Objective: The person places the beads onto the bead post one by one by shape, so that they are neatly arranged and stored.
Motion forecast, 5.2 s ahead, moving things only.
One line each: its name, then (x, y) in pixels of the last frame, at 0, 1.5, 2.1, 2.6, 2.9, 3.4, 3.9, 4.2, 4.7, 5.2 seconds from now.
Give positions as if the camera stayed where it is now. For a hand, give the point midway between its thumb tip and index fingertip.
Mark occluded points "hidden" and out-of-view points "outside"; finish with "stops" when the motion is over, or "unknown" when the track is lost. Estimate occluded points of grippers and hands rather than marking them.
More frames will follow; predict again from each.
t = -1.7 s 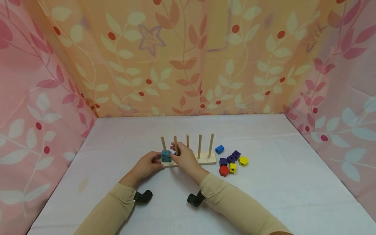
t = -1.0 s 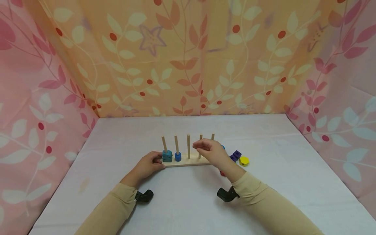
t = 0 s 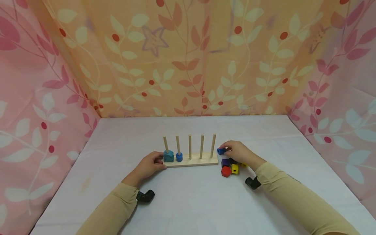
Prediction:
blue cylindrical bead: (222, 151) (225, 127) (196, 126) (180, 131) (179, 132) (177, 132) (177, 138) (178, 144) (178, 150) (179, 152)
right hand: (222, 153) (222, 129) (193, 129) (177, 132) (176, 133) (174, 134) (178, 135) (178, 145) (179, 151) (182, 148)

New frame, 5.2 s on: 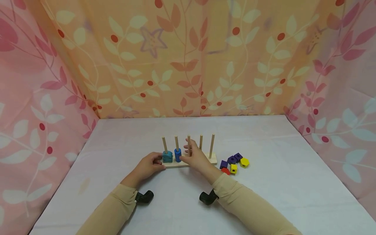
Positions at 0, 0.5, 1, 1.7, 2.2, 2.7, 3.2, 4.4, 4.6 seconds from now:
purple square bead: (224, 164) (224, 164) (224, 164) (224, 164) (224, 163) (223, 159) (222, 155) (196, 131) (193, 132)
right hand: (181, 148) (196, 153) (219, 157) (222, 164) (224, 165) (221, 159) (219, 158) (195, 133) (192, 133)

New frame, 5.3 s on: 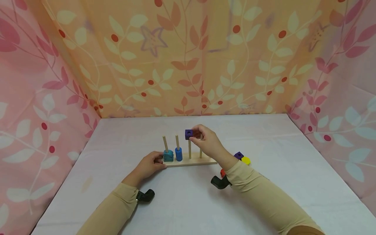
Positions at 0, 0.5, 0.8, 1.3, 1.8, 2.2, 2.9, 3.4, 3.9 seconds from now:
purple square bead: (189, 134) (190, 142) (190, 147) (190, 153) (190, 157) stops
right hand: (189, 136) (192, 138) (191, 146) (192, 153) (193, 152) (199, 149) (233, 151) (235, 160) (234, 159)

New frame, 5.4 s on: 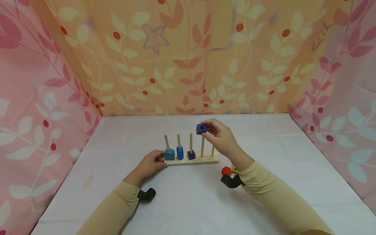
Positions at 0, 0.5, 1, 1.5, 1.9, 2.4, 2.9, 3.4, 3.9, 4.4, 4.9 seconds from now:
purple square bead: (201, 129) (193, 131) (191, 134) (191, 142) (192, 148) (191, 151) stops
right hand: (200, 129) (191, 131) (190, 133) (193, 138) (192, 148) (193, 151) (198, 150) (218, 149) (240, 149) (240, 157) (239, 159)

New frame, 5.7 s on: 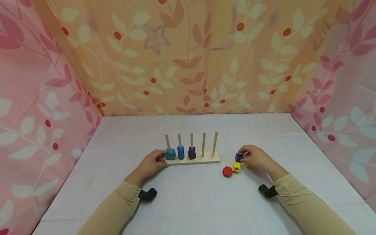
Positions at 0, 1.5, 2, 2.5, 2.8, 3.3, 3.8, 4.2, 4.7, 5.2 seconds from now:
purple square bead: (239, 157) (240, 158) (234, 134) (213, 125) (201, 126) (194, 131) (192, 134) (192, 140) (192, 145) (192, 146)
right hand: (239, 159) (238, 159) (233, 134) (212, 124) (200, 126) (192, 130) (191, 131) (194, 134) (193, 145) (195, 144)

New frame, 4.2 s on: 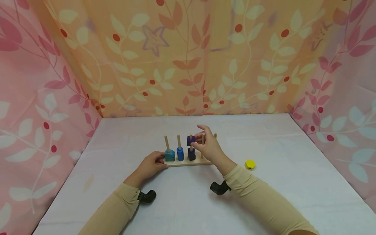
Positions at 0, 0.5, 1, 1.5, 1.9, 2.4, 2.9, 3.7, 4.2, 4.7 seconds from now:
red hexagonal bead: (226, 172) (226, 172) (226, 172) (226, 172) (226, 172) (227, 173) (227, 175) (228, 163) (228, 148) (218, 135)
right hand: (193, 135) (192, 146) (194, 145) (206, 146) (222, 158) (227, 172) (228, 176) (227, 166) (225, 150) (215, 135)

